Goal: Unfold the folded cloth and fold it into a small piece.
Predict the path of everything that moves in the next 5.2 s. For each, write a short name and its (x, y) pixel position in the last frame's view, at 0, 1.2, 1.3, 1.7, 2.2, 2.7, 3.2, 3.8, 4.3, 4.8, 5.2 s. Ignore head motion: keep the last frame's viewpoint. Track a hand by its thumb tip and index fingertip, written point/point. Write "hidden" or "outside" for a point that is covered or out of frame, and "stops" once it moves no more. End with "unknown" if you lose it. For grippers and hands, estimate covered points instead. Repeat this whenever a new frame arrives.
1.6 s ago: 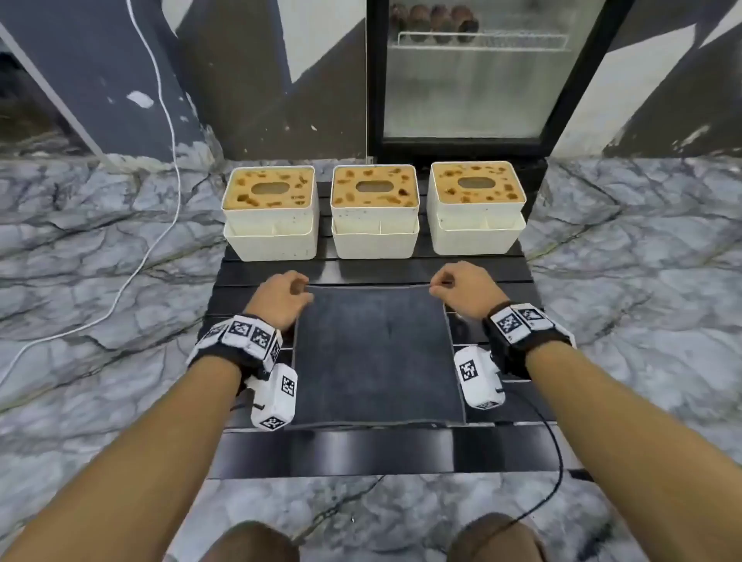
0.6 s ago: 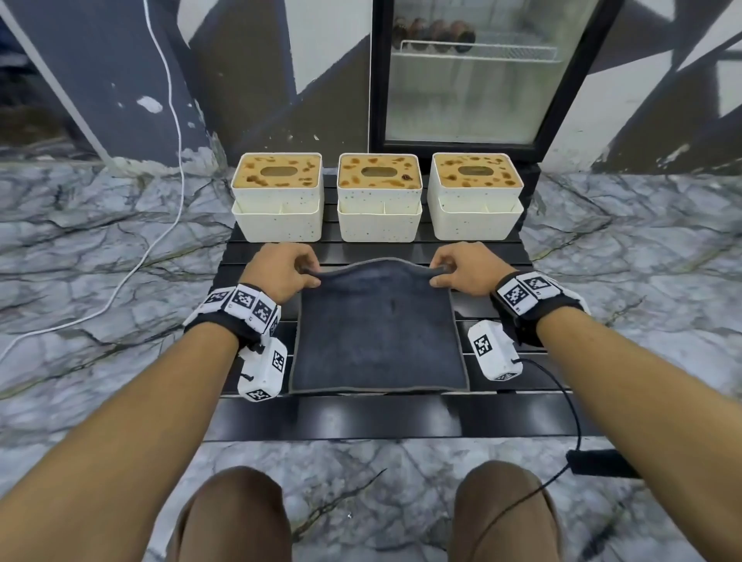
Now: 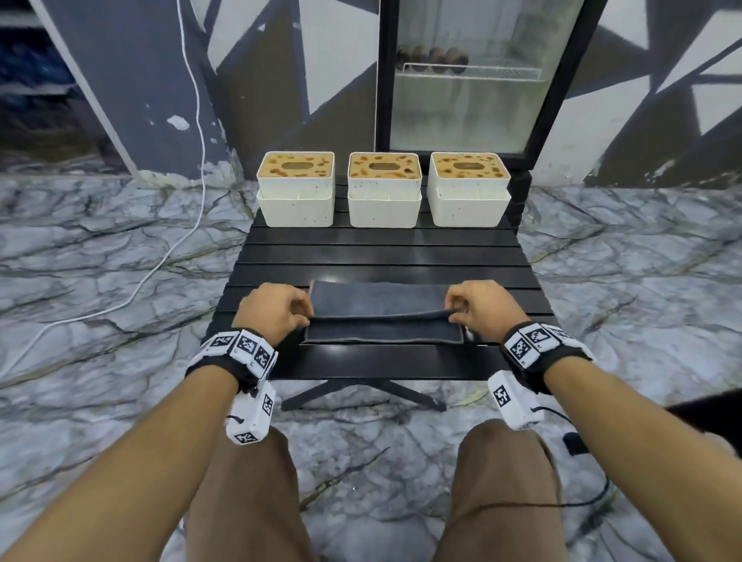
dark grey cloth: (383, 312) (395, 304) (394, 304) (397, 299) (401, 308) (435, 314) (425, 309) (421, 314) (426, 325) (419, 325) (401, 323)
left hand: (308, 324)/(311, 318) (316, 288)/(315, 287) (314, 290)/(313, 286) (313, 280)/(323, 276) (383, 274)/(394, 265) (440, 284)/(444, 280) (409, 268)/(422, 255) (391, 299)/(390, 285) (382, 314)/(400, 312) (373, 326)/(400, 327) (344, 314)/(363, 318)
right hand: (451, 321)/(449, 313) (313, 345)/(318, 327) (316, 339)/(319, 327) (331, 310)/(331, 304) (419, 308)/(424, 319) (452, 333)/(462, 345) (458, 319)/(474, 319) (439, 297)/(437, 287) (463, 321)/(443, 314) (444, 330)/(430, 315) (408, 334)/(387, 314)

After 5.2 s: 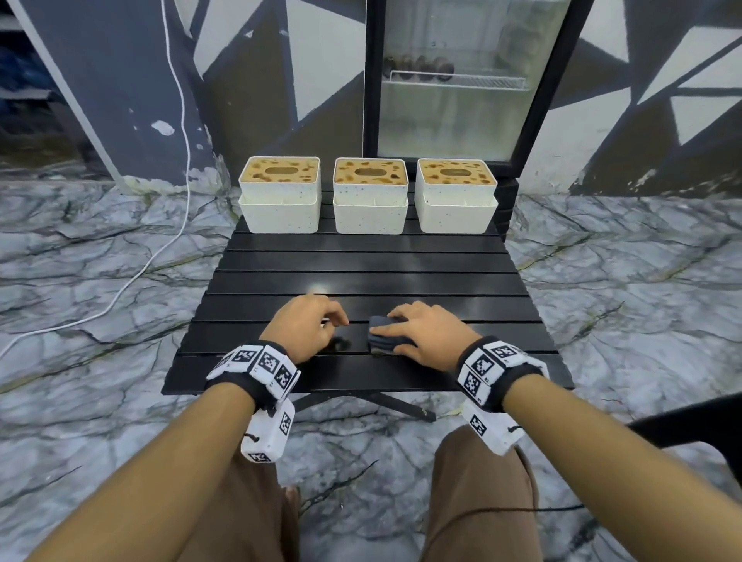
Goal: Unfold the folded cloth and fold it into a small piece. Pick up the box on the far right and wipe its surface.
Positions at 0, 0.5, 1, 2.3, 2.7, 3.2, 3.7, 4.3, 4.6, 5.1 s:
dark grey cloth: (386, 333) (430, 328) (448, 313) (455, 337) (455, 337) (455, 337) (455, 337) (455, 337) (455, 337) (441, 321)
white tissue box with wooden lid: (456, 196) (456, 196) (456, 196) (457, 195) (452, 216) (427, 239) (406, 257) (376, 278) (377, 288) (377, 287)
left hand: (327, 323)/(347, 327) (323, 319)/(340, 327) (350, 306)/(364, 315) (440, 209)/(433, 181) (433, 228)/(421, 197) (398, 258)/(391, 222) (374, 279)/(365, 241) (339, 305)/(330, 266) (339, 317)/(329, 278) (341, 308)/(324, 269)
right hand: (393, 344)/(372, 323) (427, 318)/(430, 302) (435, 318)/(452, 293) (476, 215)/(487, 190) (473, 237)/(487, 211) (458, 261)/(468, 224) (440, 280)/(451, 241) (414, 302)/(422, 265) (415, 313)/(425, 273) (433, 344)/(438, 303)

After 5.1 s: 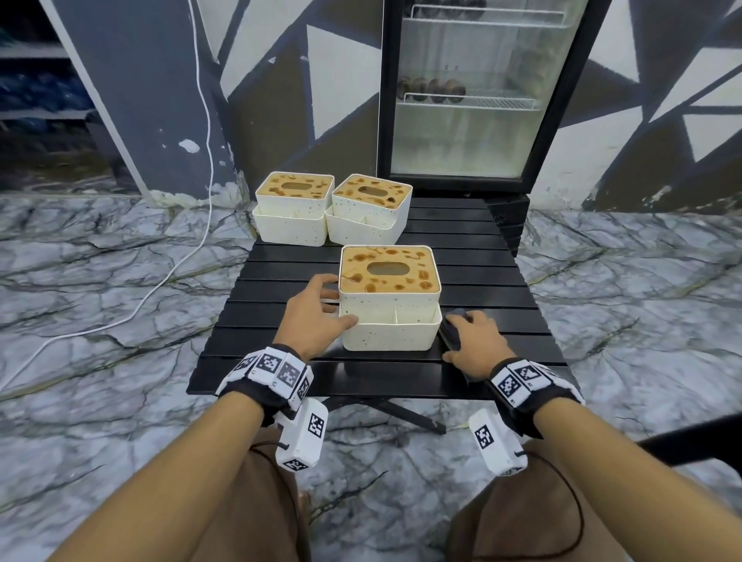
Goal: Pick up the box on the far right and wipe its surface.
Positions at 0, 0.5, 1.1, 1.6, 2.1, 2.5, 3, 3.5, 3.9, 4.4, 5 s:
dark grey cloth: (451, 331) (466, 296) (412, 269) (406, 259) (404, 260) (409, 277) (406, 258) (407, 267) (413, 263) (393, 291) (378, 268)
white tissue box with wooden lid: (390, 297) (390, 296) (388, 295) (389, 298) (389, 299) (388, 300) (390, 300) (389, 301) (386, 299) (362, 299) (367, 301)
left hand: (355, 316)/(340, 279) (346, 270)/(329, 253) (370, 266)/(344, 247) (368, 267)/(342, 248) (368, 266)/(344, 248) (366, 267)/(341, 246) (367, 268)/(344, 247) (366, 269)/(344, 247) (366, 262)/(343, 241) (357, 275)/(313, 261) (361, 278)/(335, 257)
right hand: (443, 353)/(449, 314) (466, 298)/(465, 281) (415, 282)/(415, 262) (415, 269)/(412, 243) (414, 271)/(414, 249) (417, 290)/(416, 262) (413, 270)/(415, 245) (414, 276)/(415, 250) (409, 269)/(408, 246) (391, 296)/(393, 288) (382, 277)/(383, 250)

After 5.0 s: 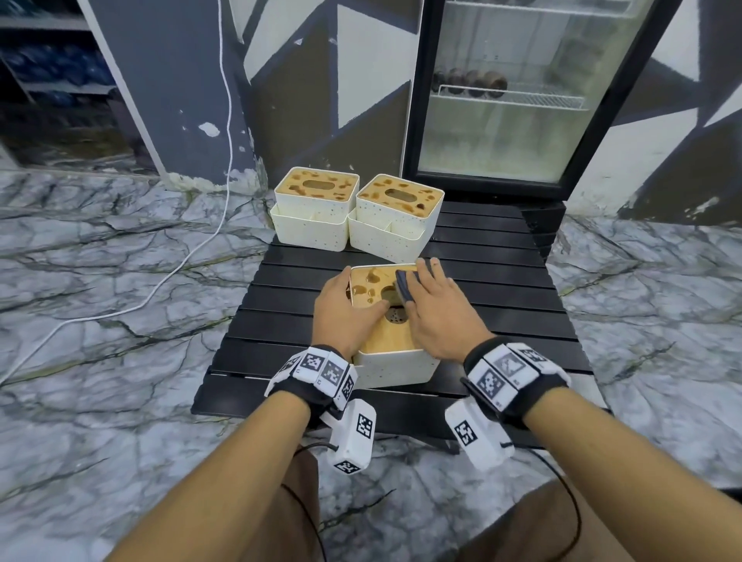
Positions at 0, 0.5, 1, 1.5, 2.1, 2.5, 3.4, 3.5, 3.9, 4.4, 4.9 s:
dark grey cloth: (403, 286) (410, 314) (398, 272) (409, 310) (410, 278) (432, 284) (428, 317) (421, 304) (420, 308) (417, 288) (423, 323)
left hand: (386, 299)/(358, 271) (387, 296)/(369, 277) (384, 297)/(371, 281) (390, 299)/(375, 287) (385, 302)/(356, 262) (366, 313)/(336, 278) (384, 304)/(357, 280) stops
right hand: (410, 300)/(412, 269) (418, 331)/(412, 293) (405, 288)/(406, 255) (417, 326)/(414, 292) (410, 286)/(408, 272) (431, 291)/(437, 293) (437, 328)/(429, 295) (432, 315)/(425, 284) (431, 317)/(422, 290) (431, 297)/(425, 269) (434, 333)/(422, 302)

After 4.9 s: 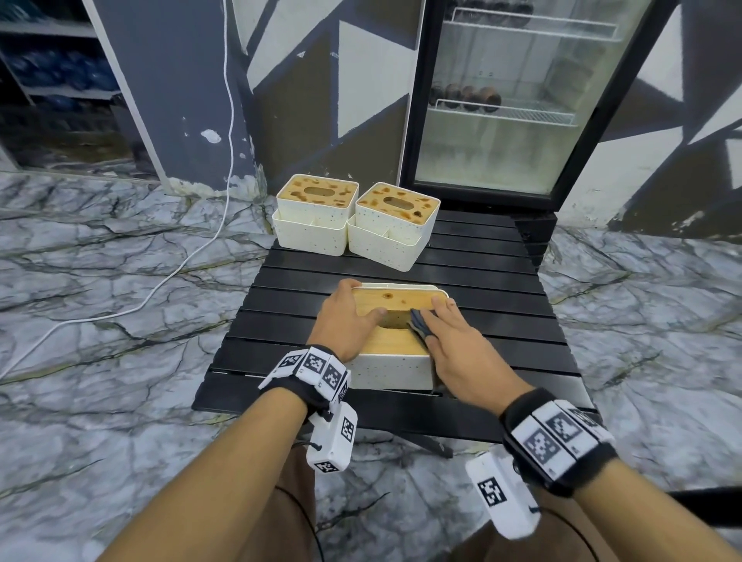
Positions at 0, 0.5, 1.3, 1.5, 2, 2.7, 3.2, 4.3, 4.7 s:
dark grey cloth: (419, 323) (420, 299) (415, 348) (409, 343) (393, 293) (394, 292) (405, 337) (394, 300) (403, 305)
white tissue box with wooden lid: (394, 334) (396, 334) (392, 348) (393, 343) (395, 345) (394, 344) (391, 341) (364, 345) (349, 343)
left hand: (383, 306)/(359, 283) (380, 299)/(351, 273) (389, 313)/(344, 284) (388, 308)/(349, 280) (383, 306)/(352, 279) (380, 305)/(350, 276) (378, 304)/(349, 277) (365, 293)/(358, 275) (390, 311)/(383, 299)
right hand: (429, 332)/(418, 304) (423, 304)/(418, 280) (424, 353)/(413, 330) (425, 353)/(407, 319) (406, 301)/(397, 275) (407, 305)/(396, 274) (415, 350)/(406, 313) (391, 303)/(391, 293) (401, 310)/(401, 294)

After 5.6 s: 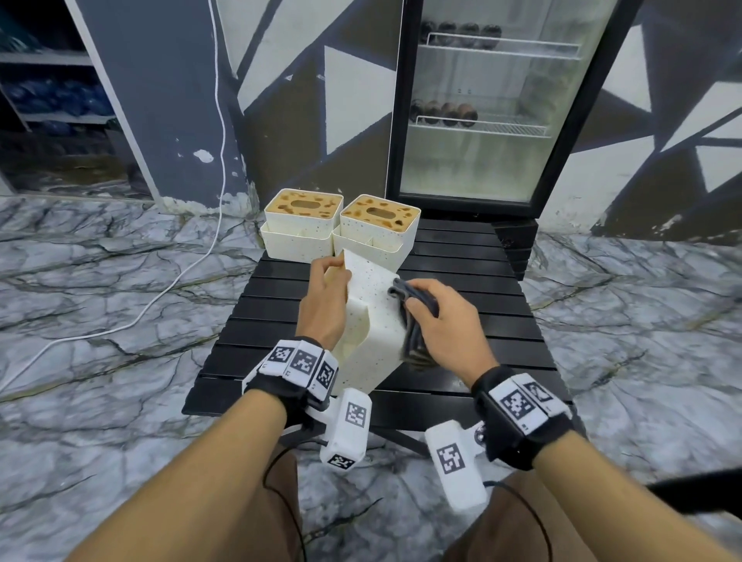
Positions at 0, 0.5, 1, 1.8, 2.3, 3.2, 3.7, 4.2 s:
dark grey cloth: (415, 311) (380, 275) (383, 302) (391, 307) (383, 260) (380, 259) (383, 306) (374, 263)
left hand: (343, 270)/(346, 262) (346, 262)/(352, 250) (341, 262)/(348, 249) (347, 264)/(354, 249) (351, 266)/(353, 249) (365, 260)/(365, 252) (367, 263)/(370, 253) (364, 266)/(366, 253)
right hand: (411, 297)/(404, 283) (385, 284)/(384, 261) (388, 316)/(386, 281) (395, 323)/(393, 288) (388, 271)/(382, 255) (386, 274)/(382, 245) (387, 328)/(382, 286) (378, 280)/(377, 247)

